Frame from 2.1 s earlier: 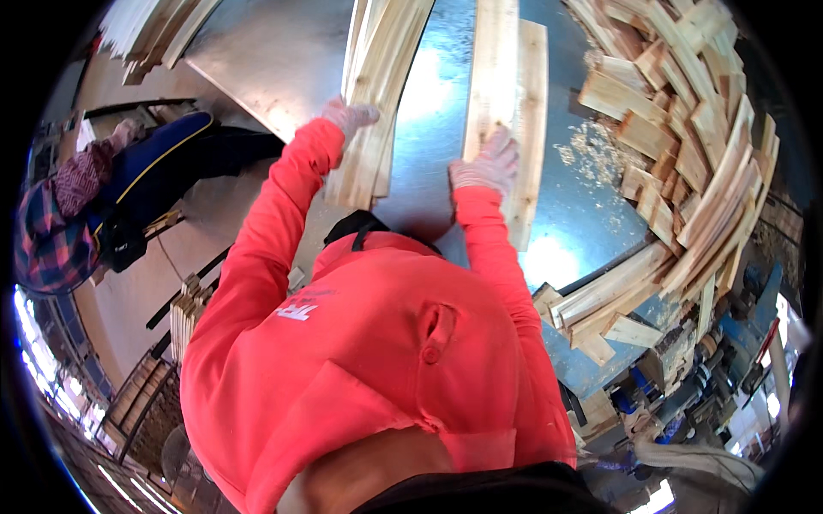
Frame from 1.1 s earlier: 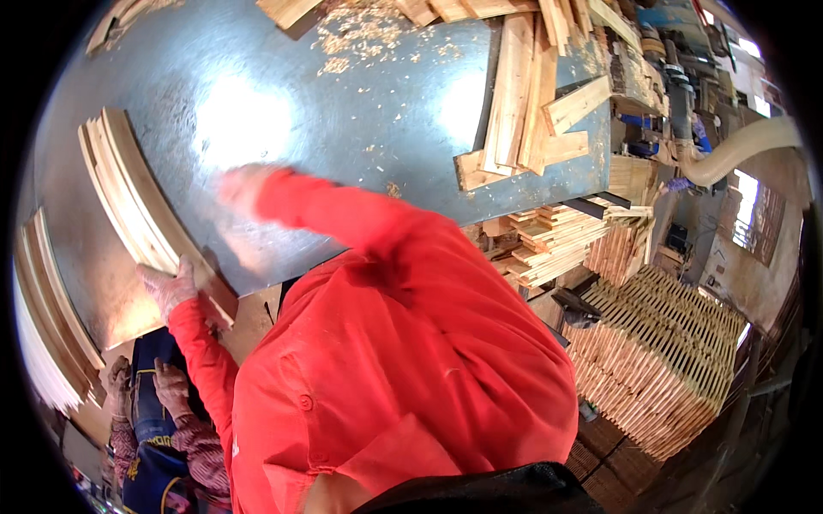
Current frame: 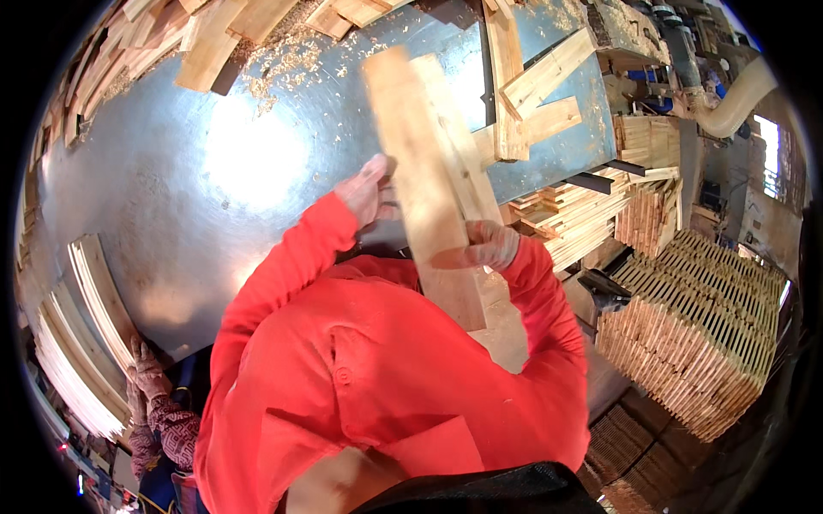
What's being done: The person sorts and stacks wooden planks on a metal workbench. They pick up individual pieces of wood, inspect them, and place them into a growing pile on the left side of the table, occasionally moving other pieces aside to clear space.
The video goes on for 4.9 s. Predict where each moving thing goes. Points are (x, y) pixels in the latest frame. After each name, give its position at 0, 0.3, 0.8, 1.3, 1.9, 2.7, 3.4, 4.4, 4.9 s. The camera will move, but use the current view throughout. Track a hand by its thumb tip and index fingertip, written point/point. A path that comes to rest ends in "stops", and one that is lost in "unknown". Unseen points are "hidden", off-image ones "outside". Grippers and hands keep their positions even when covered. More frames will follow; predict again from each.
bundle of knotted pine planks: (418, 180) (380, 170) (357, 153) (313, 169) (311, 189) (279, 180) (172, 233) (120, 289) (138, 331)
wide pale plank: (460, 148) (450, 164) (450, 164) (358, 158) (324, 190) (279, 170) hidden hidden hidden
golden wooden plank: (507, 77) (509, 68) (515, 107) (515, 107) (482, 116) (327, 168) (169, 251) hidden hidden
light pine plank: (525, 131) (525, 131) (525, 131) (525, 131) (525, 131) (426, 109) (204, 230) hidden hidden
left hand: (387, 166)/(396, 160) (386, 174)/(381, 166) (369, 157)/(375, 158) (307, 171)/(319, 168) (313, 177)/(316, 183) (312, 174)/(302, 172) (170, 219)/(150, 218) (156, 327)/(128, 328) (267, 223)/(215, 210)
right hand: (454, 240)/(442, 224) (509, 76)/(558, 95) (414, 255)/(432, 210) (370, 201)/(377, 155) (490, 218)/(512, 186) (460, 137)/(466, 78) (152, 219)/(152, 188) (246, 206)/(243, 166) outside

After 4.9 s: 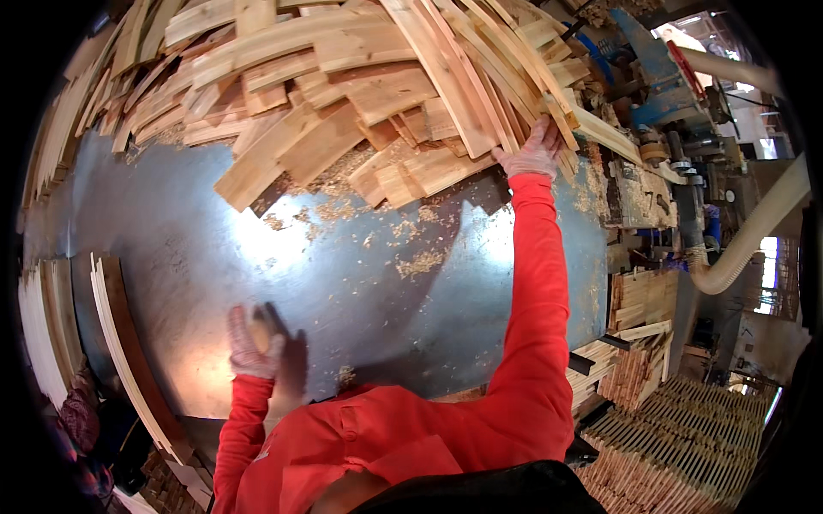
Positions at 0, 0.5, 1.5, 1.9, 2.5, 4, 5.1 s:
pinkish knotted plank: hidden hidden hidden (333, 141) (180, 279) (206, 384) (206, 384)
bundle of yellowish planks: hidden hidden hidden hidden hidden (240, 304) (266, 311)
left hand: (280, 337)/(237, 309) (435, 261)/(418, 225) (467, 117)/(425, 134) (337, 201)/(325, 204) (214, 344)/(200, 341) (218, 300)/(263, 271) (247, 315)/(269, 309)
right hand: (495, 148)/(547, 113) (518, 132)/(547, 106) (478, 45)/(487, 58) (355, 217)/(396, 151) (421, 273)/(432, 215) (406, 67)/(403, 65) (262, 352)/(278, 290)

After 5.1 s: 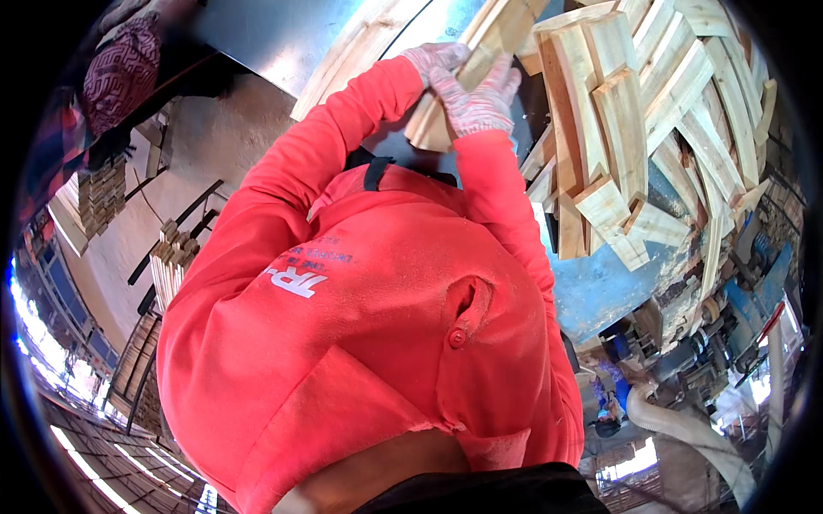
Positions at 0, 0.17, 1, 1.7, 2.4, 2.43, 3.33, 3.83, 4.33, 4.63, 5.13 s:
bundle of yellowish planks: (478, 58) (477, 51) outside outside outside outside outside outside outside outside outside
tan wooden plank: hidden hidden hidden hidden hidden hidden (597, 115) (578, 56) outside hidden hidden
left hand: (461, 41)/(464, 57) (457, 54)/(444, 76) (318, 9)/outside outside (253, 5)/(260, 1) (246, 12)/(250, 7) (329, 37)/(319, 27) (339, 52)/(333, 39) (296, 47)/(283, 36) (292, 60)/(263, 34) (314, 34)/outside
right hand: (437, 78)/(512, 61) (433, 86)/(500, 70) (337, 23)/outside (329, 7)/outside (273, 7)/outside (287, 2)/outside (319, 134)/(312, 117) (591, 118)/(619, 81) outside (428, 35)/outside (599, 120)/(622, 102)

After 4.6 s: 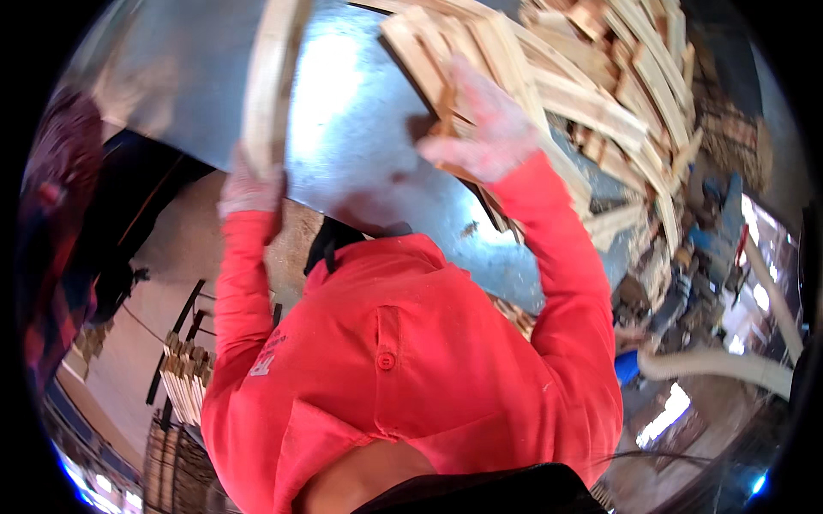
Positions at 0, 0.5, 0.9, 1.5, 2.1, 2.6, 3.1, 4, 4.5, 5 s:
bundle of yellowish planks: (270, 84) (368, 151) (368, 151) (368, 151) (368, 151) hidden hidden hidden hidden hidden
reddish brown plank: (538, 233) (538, 233) (538, 233) (538, 233) (484, 192) (432, 142) (386, 124) hidden hidden hidden
bundle of mixed pine planks: hidden (532, 118) (545, 157) (429, 128) (425, 163) (437, 157) (379, 125) (345, 96) (337, 104) (214, 103)
bundle of pink-streaked planks: hidden hidden hidden hidden hidden hidden (462, 117) (462, 117) (452, 105) (507, 149)
left hand: (278, 165)/(240, 139) (306, 143)/(276, 97) (530, 152)/(518, 125) (425, 141)/(414, 129) (389, 137)/(386, 121) (400, 125)/(396, 115) (373, 130)/(344, 105) (334, 148)/(288, 105) (317, 139)/(278, 99) (198, 143)/(162, 112)
right hand: (422, 142)/(444, 68) (548, 158)/(563, 134) (571, 104)/(591, 80) (564, 104)/(597, 67) (501, 248)/(528, 212) (417, 128)/(456, 95) (509, 185)/(544, 142) (322, 108)/(348, 84) (438, 161)/(486, 118) (554, 158)/(487, 135)

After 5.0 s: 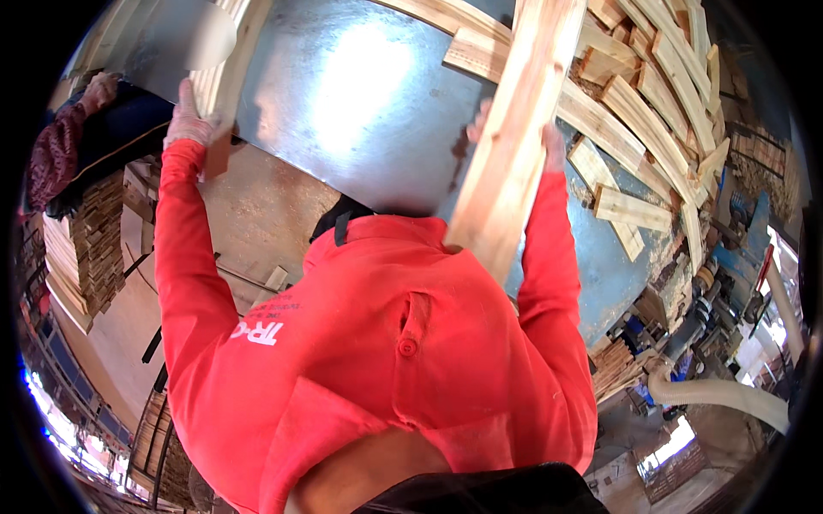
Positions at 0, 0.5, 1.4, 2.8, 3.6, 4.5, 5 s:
bundle of mixed pine planks: (231, 71) (225, 101) (225, 101) hidden hidden hidden hidden
bundle of pink-streaked planks: (518, 128) (431, 112) (369, 62) (386, 77) (329, 41) stops
long cream plank: (585, 113) (585, 113) (486, 2) hidden hidden hidden hidden
bundle of light wooden planks: hidden hidden hidden hidden (625, 220) (496, 114) (452, 103)
long orange-streaked plank: hidden hidden hidden hidden (612, 114) (612, 114) (553, 119)
left hand: (216, 110)/(186, 80) (415, 119)/(419, 113) (364, 147)/(328, 126) (394, 115)/(349, 68) (409, 148)/(397, 113) (501, 130)/(479, 85) (467, 104)/(448, 70)
right hand: (560, 127)/(491, 106) (478, 45)/(440, 41) (489, 59)/(528, 21) (394, 37)/(390, 39) (583, 221)/(597, 174) (556, 33)/(556, 31) (562, 103)/(557, 90)

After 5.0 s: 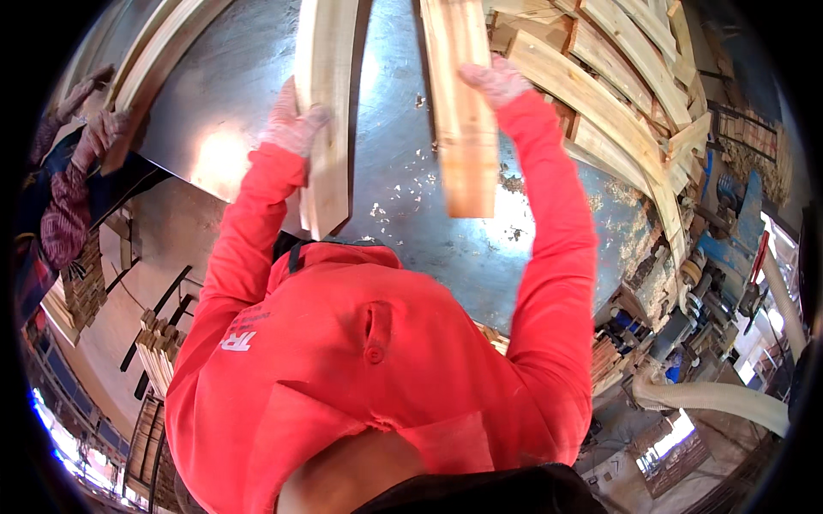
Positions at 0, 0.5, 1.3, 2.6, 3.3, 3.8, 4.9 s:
bundle of light wooden planks: (327, 109) (339, 83) (353, 102) (236, 107) (236, 107) (236, 107) hidden
long orange-streaked plank: (463, 103) (351, 87) hidden hidden hidden hidden hidden
long yellow knotted plank: (585, 96) (554, 86) (388, 102) hidden hidden hidden hidden
narrow pale plank: hidden hidden hidden hidden (397, 123) (326, 90) (222, 108)
small bunch of pale planks: hidden hidden hidden (638, 181) (545, 183) (488, 151) (369, 123)
left hand: (324, 108)/(311, 77) (351, 118)/(312, 78) (379, 153)/(315, 100) (507, 170)/(503, 105) (346, 191)/(334, 169) (271, 164)/(253, 143) (374, 164)/(342, 124)
right hand: (455, 81)/(454, 68) (534, 92)/(523, 51) (379, 64)/(397, 72) (383, 41)/outside (567, 217)/(592, 186) (507, 213)/(530, 158) (349, 53)/(372, 55)

